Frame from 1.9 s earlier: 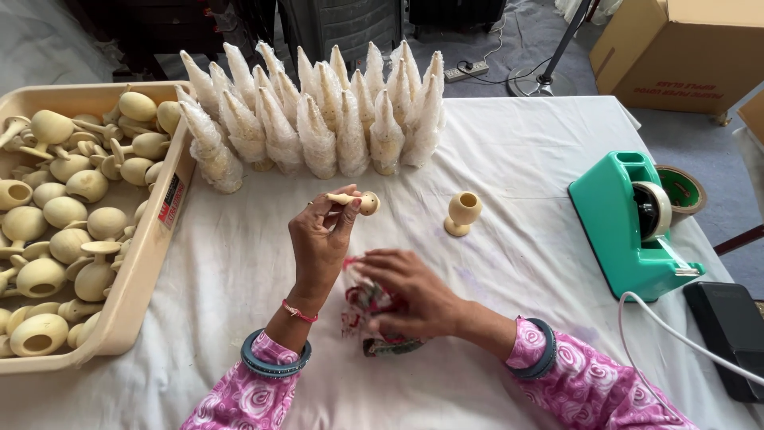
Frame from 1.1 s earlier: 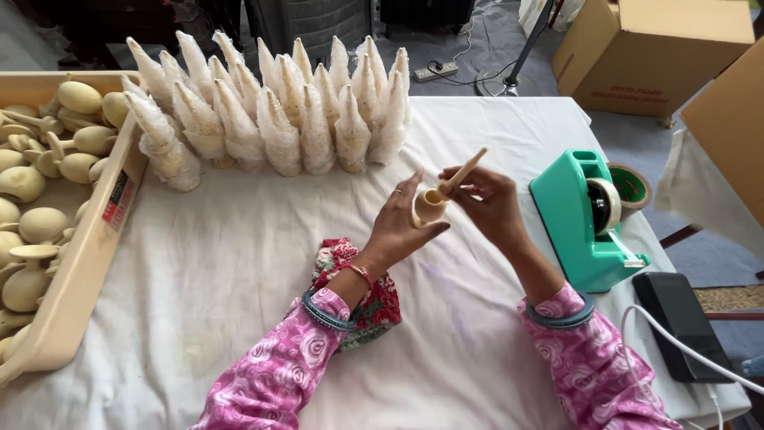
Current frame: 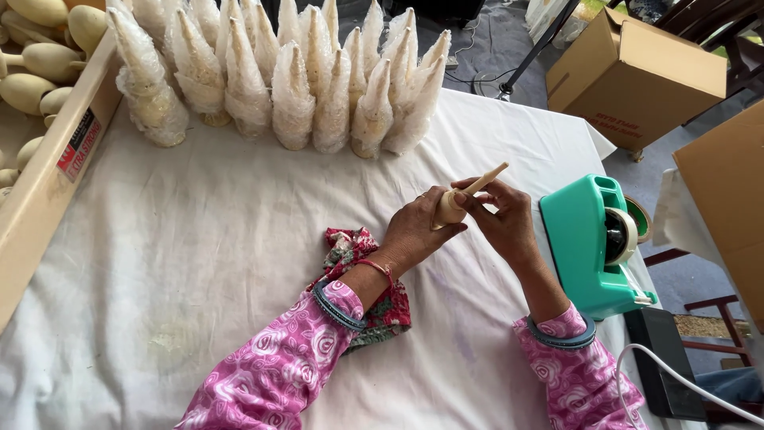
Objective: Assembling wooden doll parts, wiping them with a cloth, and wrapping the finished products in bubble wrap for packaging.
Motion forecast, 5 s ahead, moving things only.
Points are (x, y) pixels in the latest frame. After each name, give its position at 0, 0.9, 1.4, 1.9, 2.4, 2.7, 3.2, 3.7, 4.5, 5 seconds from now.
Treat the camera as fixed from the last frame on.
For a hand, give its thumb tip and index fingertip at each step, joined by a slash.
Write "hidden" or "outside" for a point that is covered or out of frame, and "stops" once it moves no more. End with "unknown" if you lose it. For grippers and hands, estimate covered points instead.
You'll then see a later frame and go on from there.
wooden tapered spire top: (477, 185) (490, 224) (480, 242) (476, 248) (474, 250) (493, 225) (486, 243) (479, 248) (482, 246) (460, 182)
wooden goblet-shaped base: (449, 209) (462, 233) (461, 250) (458, 257) (457, 258) (462, 248) (464, 248) (462, 255) (462, 252) (447, 214)
left hand: (468, 227)/(448, 195) (466, 246)/(453, 216) (472, 270)/(468, 246) (467, 281)/(474, 258) (465, 282)/(470, 265) (476, 272)/(479, 247) (469, 246)/(459, 229) (469, 267)/(460, 246) (472, 270)/(466, 247) (462, 234)/(450, 189)
right hand: (458, 196)/(456, 185) (552, 183)/(527, 215) (553, 186)/(530, 231) (536, 187)/(523, 234) (533, 188)/(522, 233) (544, 188)/(512, 205) (550, 194)/(527, 233) (548, 197)/(525, 240) (541, 198)/(520, 234) (484, 206)/(473, 194)

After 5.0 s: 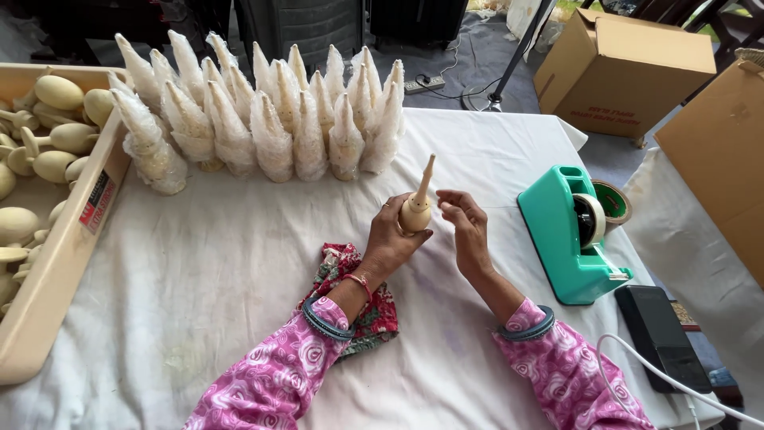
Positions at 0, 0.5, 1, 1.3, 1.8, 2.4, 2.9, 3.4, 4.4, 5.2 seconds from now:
wooden tapered spire top: (424, 186) (347, 121) (291, 185) (365, 194) (411, 205) (421, 203) (407, 205) (369, 218) (307, 205) (329, 193)
wooden goblet-shaped base: (414, 216) (361, 168) (306, 218) hidden hidden hidden (360, 293) (358, 264) (332, 244) (348, 234)
red, white and green cloth: (356, 299) (356, 299) (336, 275) (356, 251) (388, 246) (398, 245) (401, 245) (412, 229) (374, 260) (394, 254)
left hand: (433, 234)/(416, 194) (387, 175)/(362, 148) (331, 226)/(310, 187) (333, 226)/(346, 201) (389, 270)/(366, 214) (388, 269)/(354, 208) (362, 246)/(367, 218) (324, 227)/(363, 215) (322, 226)/(334, 215) (374, 251)/(354, 221)
right hand: (447, 205)/(438, 195) (352, 318)/(338, 270) (366, 287)/(344, 259) (371, 262)/(367, 220) (384, 237)/(382, 224) (396, 233)/(390, 228) (387, 242)/(385, 236) (406, 226)/(404, 217) (376, 273)/(367, 241) (386, 259)/(382, 245)

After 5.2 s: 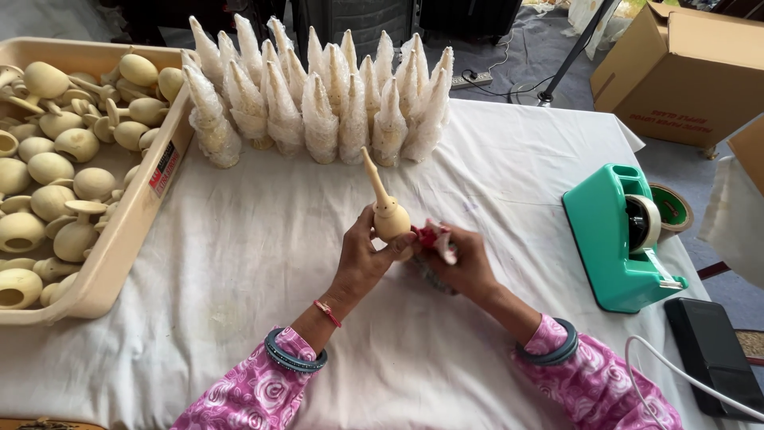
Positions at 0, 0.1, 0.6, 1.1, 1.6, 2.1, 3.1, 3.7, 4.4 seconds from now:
wooden tapered spire top: (377, 182) (382, 187) (423, 236) (404, 212) (398, 213) (393, 214) (374, 214) (375, 194) (339, 104)
wooden goblet-shaped base: (392, 223) (391, 223) (403, 254) (396, 245) (398, 244) (400, 243) (395, 234) (397, 232) (360, 154)
red, white and green cloth: (433, 250) (445, 234) (440, 241) (426, 255) (433, 252) (461, 230) (424, 262) (438, 243) (313, 312)
left hand: (417, 242)/(398, 211) (410, 234)/(391, 203) (427, 272)/(386, 198) (422, 256)/(400, 217) (428, 284)/(433, 256) (423, 264)/(402, 232) (418, 250)/(401, 208) (402, 254)/(408, 213) (377, 173)/(356, 136)
right hand: (427, 252)/(424, 238) (440, 229)/(437, 217) (404, 262)/(408, 228) (415, 269)/(419, 233) (419, 262)/(419, 242) (455, 232)/(458, 216) (415, 257)/(416, 242) (433, 235)/(427, 225) (326, 336)/(302, 277)

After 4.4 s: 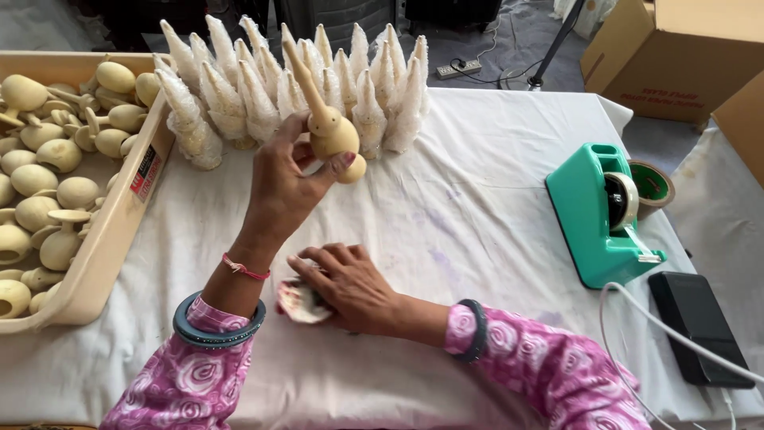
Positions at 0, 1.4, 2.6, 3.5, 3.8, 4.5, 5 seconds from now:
wooden tapered spire top: (309, 91) (451, 167) stops
wooden goblet-shaped base: (334, 140) (439, 194) stops
red, white and green cloth: (303, 300) (349, 302) stops
clear bubble wrap sheet: hidden hidden hidden hidden hidden outside (417, 304)
left hand: (352, 157)/(330, 122) (413, 222)/(402, 175) (402, 230)/(404, 212) (402, 235)/(405, 215) (404, 235)/(407, 215) (418, 221)/(420, 209) (406, 252)/(395, 208)
right hand: (315, 321)/(288, 264) (463, 232)/(465, 228) outside (680, 400)/(694, 407) outside outside/(507, 427) (411, 198)/(415, 198)

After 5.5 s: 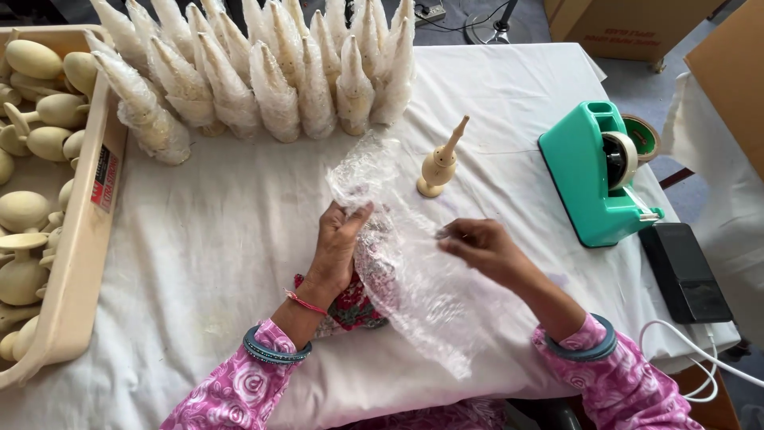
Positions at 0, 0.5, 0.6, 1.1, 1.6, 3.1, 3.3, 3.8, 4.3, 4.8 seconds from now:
red, white and green cloth: (349, 293) (349, 293) (349, 293) (349, 293) (349, 293) (349, 293) (349, 293) (349, 293) (252, 244) (218, 246)
clear bubble wrap sheet: (406, 253) (441, 231) (443, 237) (441, 246) (445, 249) (432, 262) (431, 260) (421, 248) (422, 243) (424, 253)
left hand: (372, 206)/(373, 195) (362, 204)/(338, 190) (375, 209)/(352, 187) (404, 241)/(407, 230) (394, 254)/(396, 254) (338, 241)/(299, 221) (385, 221)/(355, 185) (339, 208)/(309, 172) (266, 275)/(245, 207) (427, 251)/(408, 195)
right hand: (444, 246)/(440, 235) (495, 215)/(495, 208) (482, 225)/(482, 214) (476, 238)/(470, 231) (504, 281)/(495, 271) (427, 305)/(400, 240) (424, 317)/(385, 250) (428, 282)/(409, 223) (424, 277)/(408, 221) (441, 286)/(426, 233)

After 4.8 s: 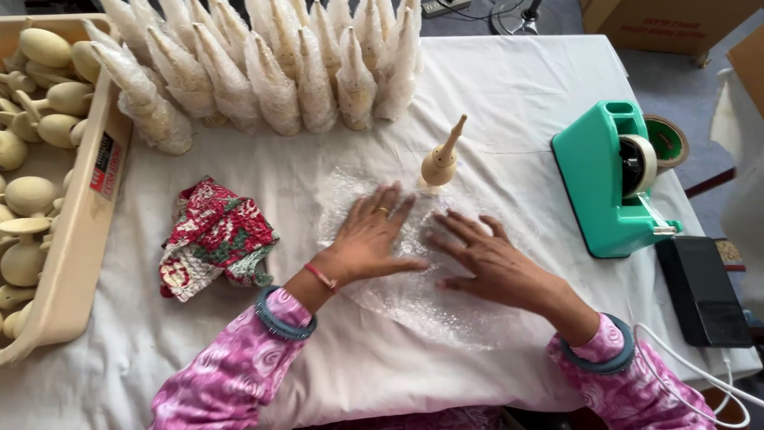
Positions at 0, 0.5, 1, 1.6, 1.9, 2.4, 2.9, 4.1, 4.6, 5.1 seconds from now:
wooden tapered spire top: (451, 140) (451, 140) (451, 140) (451, 140) (451, 140) (451, 140) (452, 146) (411, 208) (376, 195) hidden
wooden goblet-shaped base: (438, 167) (438, 167) (438, 167) (438, 167) (438, 167) (438, 167) (438, 174) (443, 247) (415, 219) (413, 215)
clear bubble wrap sheet: (424, 257) (409, 251) (403, 247) (438, 237) (442, 237) (413, 247) (378, 247) stops
left hand: (427, 255)/(412, 197) (368, 309)/(371, 214) (351, 251)/(329, 198) (432, 285)/(430, 211) (438, 288)/(430, 210) (441, 287)/(429, 211) (438, 283)/(425, 210) (394, 218)/(389, 166) (343, 177)/(344, 153) (418, 236)/(413, 192)
right hand: (439, 291)/(426, 236) (464, 276)/(452, 231) (436, 285)/(438, 206) (492, 286)/(486, 210) (537, 257)/(541, 215) (510, 347)/(504, 325) (431, 195)/(445, 139) (435, 259)/(436, 234) (411, 234)/(411, 202) (438, 204)/(432, 183)

